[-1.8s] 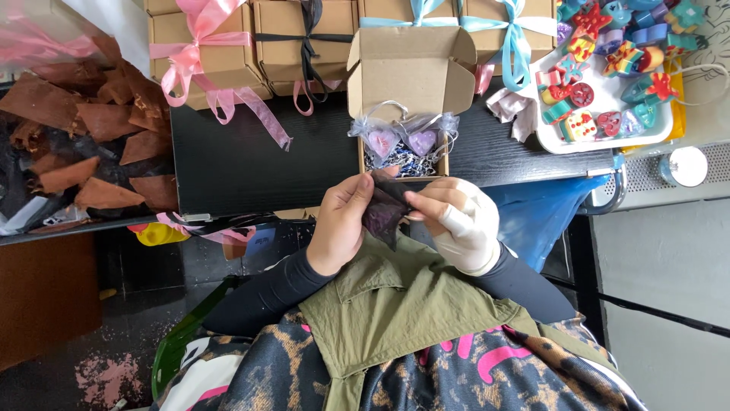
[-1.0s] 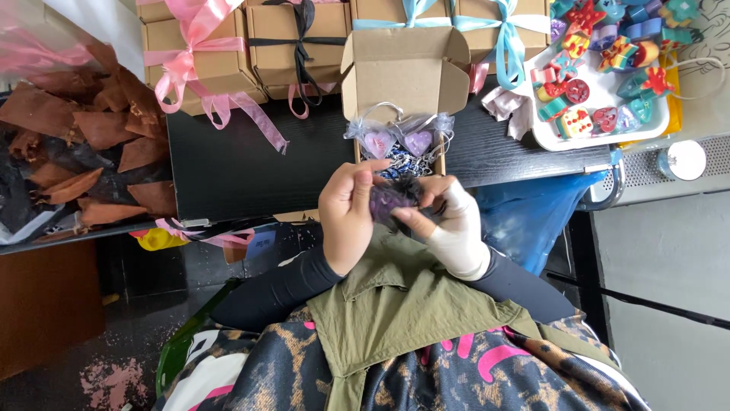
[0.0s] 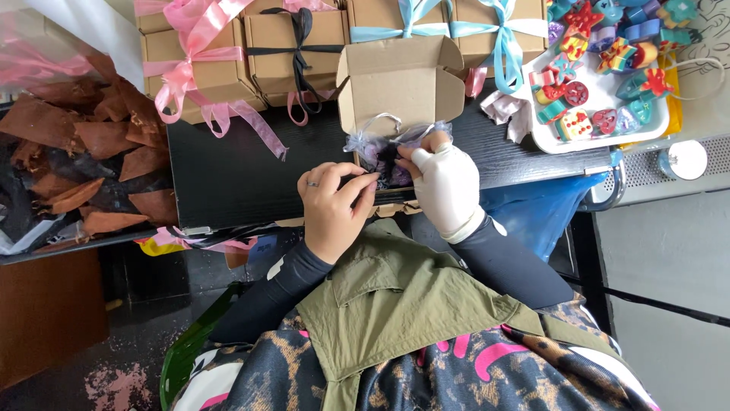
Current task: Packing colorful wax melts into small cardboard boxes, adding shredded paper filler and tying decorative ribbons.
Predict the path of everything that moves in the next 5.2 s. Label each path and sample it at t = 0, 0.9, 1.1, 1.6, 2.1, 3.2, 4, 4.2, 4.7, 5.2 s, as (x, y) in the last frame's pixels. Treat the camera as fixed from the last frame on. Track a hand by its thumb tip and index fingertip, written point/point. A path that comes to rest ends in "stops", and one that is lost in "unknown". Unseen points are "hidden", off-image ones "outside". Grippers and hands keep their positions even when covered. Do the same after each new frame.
small cardboard box: (398, 123) (401, 131) (403, 128) (401, 139) (407, 170) (410, 199) (398, 201) (396, 200) (398, 206) (383, 175)
black organza pouch with purple wax melt: (394, 167) (406, 166) (406, 166) (406, 166) (410, 182) hidden hidden hidden hidden hidden
left hand: (372, 184)/(373, 176) (392, 201)/(347, 133) (389, 194)/(368, 141) (386, 197)/(389, 152) (382, 214)/(310, 170) (388, 228)/(357, 162) (375, 223)/(351, 163) (376, 221)/(338, 151) (378, 229)/(360, 211) (374, 212)/(387, 198)
right hand: (401, 163)/(403, 153) (420, 173)/(452, 123) (427, 176)/(432, 145) (426, 173)/(425, 146) (428, 229)/(477, 169) (427, 219)/(467, 147) (423, 220)/(450, 150) (421, 218)/(451, 145) (426, 229)/(437, 203) (403, 218)/(392, 191)

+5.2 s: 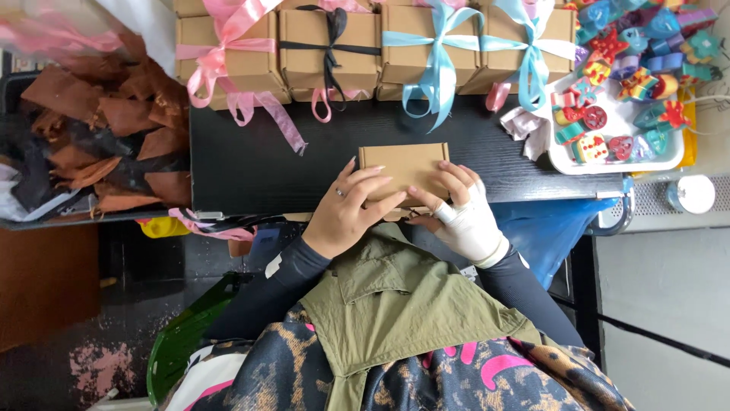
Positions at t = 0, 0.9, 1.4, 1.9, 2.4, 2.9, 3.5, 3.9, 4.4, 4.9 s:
small cardboard box: (404, 172) (412, 135) stops
black ribbon: hidden hidden hidden hidden (396, 236) (403, 224) (516, 202) (329, 198) (387, 203) (402, 205)
left hand: (388, 209)/(405, 196) (187, 200)/(182, 211) (184, 203)/(176, 207) (283, 226)/(272, 224) (391, 234)/(389, 224) (394, 231)/(406, 222) (336, 208)/(337, 169) (327, 203)/(325, 187) (365, 209)/(367, 195) (348, 209)/(345, 206)
right hand: (416, 219)/(410, 190) (416, 175)/(419, 150) (415, 174)/(417, 148) (406, 186)/(421, 148) (404, 258)/(371, 209) (414, 250)/(412, 245) (700, 209)/(673, 225) (562, 168)/(605, 144) (391, 230)/(384, 192) (462, 207)/(471, 206)

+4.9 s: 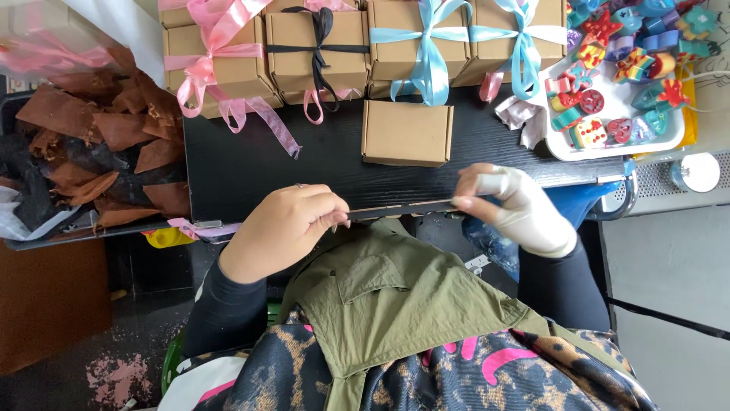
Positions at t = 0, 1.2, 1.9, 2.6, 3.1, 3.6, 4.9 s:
small cardboard box: (407, 134) (409, 153) (398, 171) (383, 200) (392, 184) (384, 186) (381, 188)
black ribbon: (397, 210) (369, 220) (400, 216) (426, 212) (439, 196) hidden (496, 176)
left hand: (342, 218)/(340, 215) (323, 222)/(345, 209) (383, 178)/(382, 168) (364, 195)/(367, 156) (384, 184)/(341, 133) (352, 185)/(343, 109) (392, 238)/(422, 171)
right hand: (458, 208)/(467, 206) (423, 194)/(439, 128) (400, 233)/(441, 172) (433, 200)/(429, 211) (438, 186)/(445, 192) (415, 204)/(431, 159) (529, 136)/(513, 146)

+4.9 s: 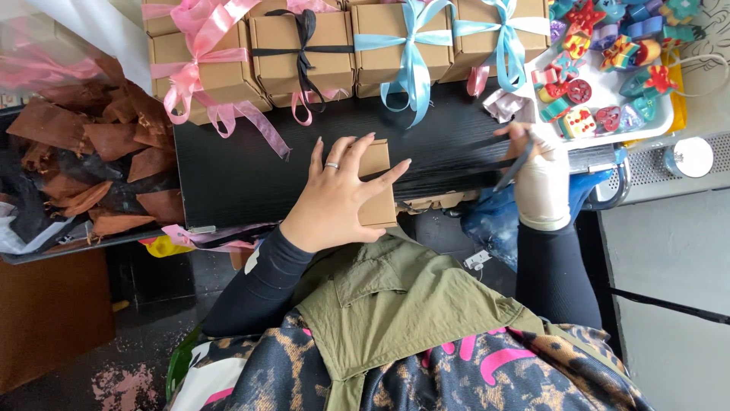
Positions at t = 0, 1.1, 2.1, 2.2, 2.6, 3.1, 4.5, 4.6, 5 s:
small cardboard box: (370, 184) (375, 181) (404, 177) (403, 177) (402, 181) (413, 183) (435, 187) (432, 190) (431, 181)
black ribbon: (485, 168) (512, 172) (392, 192) (394, 191) (389, 189) (406, 190) (434, 195) (435, 197) (421, 186)
left hand: (383, 234)/(409, 165) (392, 229)/(401, 168) (417, 185)/(421, 139) (408, 178)/(414, 137) (400, 183)/(393, 130) (390, 183)/(390, 148) (361, 196)/(377, 192) (359, 205)/(369, 206) (378, 229)/(388, 231)
right hand: (517, 126)/(501, 137) (644, 148)/(649, 129) (410, 177)/(415, 174) (421, 148)/(430, 146) (409, 155)/(411, 125) (422, 188)/(439, 177) (482, 190)/(482, 215) (483, 191)/(483, 216) (468, 188)/(440, 196)

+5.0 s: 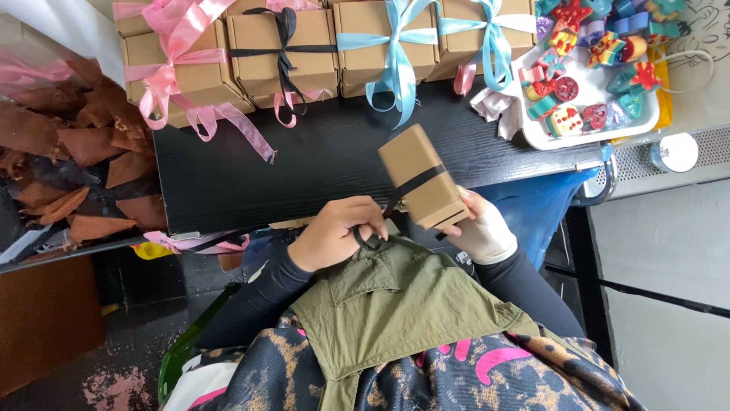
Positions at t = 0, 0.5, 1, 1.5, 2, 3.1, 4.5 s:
small cardboard box: (423, 179) (463, 142) (387, 188) (377, 179) (382, 180) (385, 172) (385, 172)
black ribbon: (413, 185) (450, 158) (386, 200) (379, 192) (380, 182) (408, 173) (388, 174)
left hand: (370, 228)/(380, 230) (385, 228)/(406, 227) (328, 192)/(347, 167) (364, 196)/(339, 154) (370, 189)/(329, 138) (419, 211)/(415, 198) (375, 176)/(363, 171)
right hand: (460, 186)/(433, 194) (472, 191)/(438, 195) (431, 199)/(416, 201) (417, 191)/(428, 196) (421, 161)/(413, 176) (431, 158)/(418, 182) (438, 164)/(444, 181)

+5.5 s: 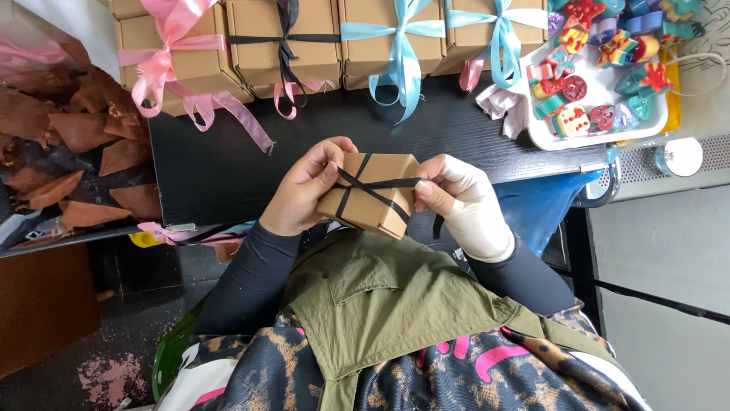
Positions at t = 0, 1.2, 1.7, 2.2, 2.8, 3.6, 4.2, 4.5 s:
small cardboard box: (370, 194) (380, 171) (376, 174) (376, 174) (374, 171) (377, 166) (379, 174) (386, 177)
black ribbon: (365, 186) (381, 170) (381, 174) (378, 174) (377, 172) (383, 167) (394, 173) (404, 158)
left hand: (334, 161)/(336, 168) (362, 160)/(355, 157) (358, 192)/(369, 192) (360, 166)/(353, 160) (369, 181)/(355, 177) (359, 149)/(356, 145) (370, 178)/(373, 171) (385, 180)/(375, 176)
right hand: (418, 188)/(418, 185) (428, 161)/(441, 169) (426, 152)/(441, 163) (425, 151)/(438, 163) (411, 165)/(447, 171) (425, 181)/(447, 195) (419, 178)/(432, 192) (444, 129)/(459, 149)

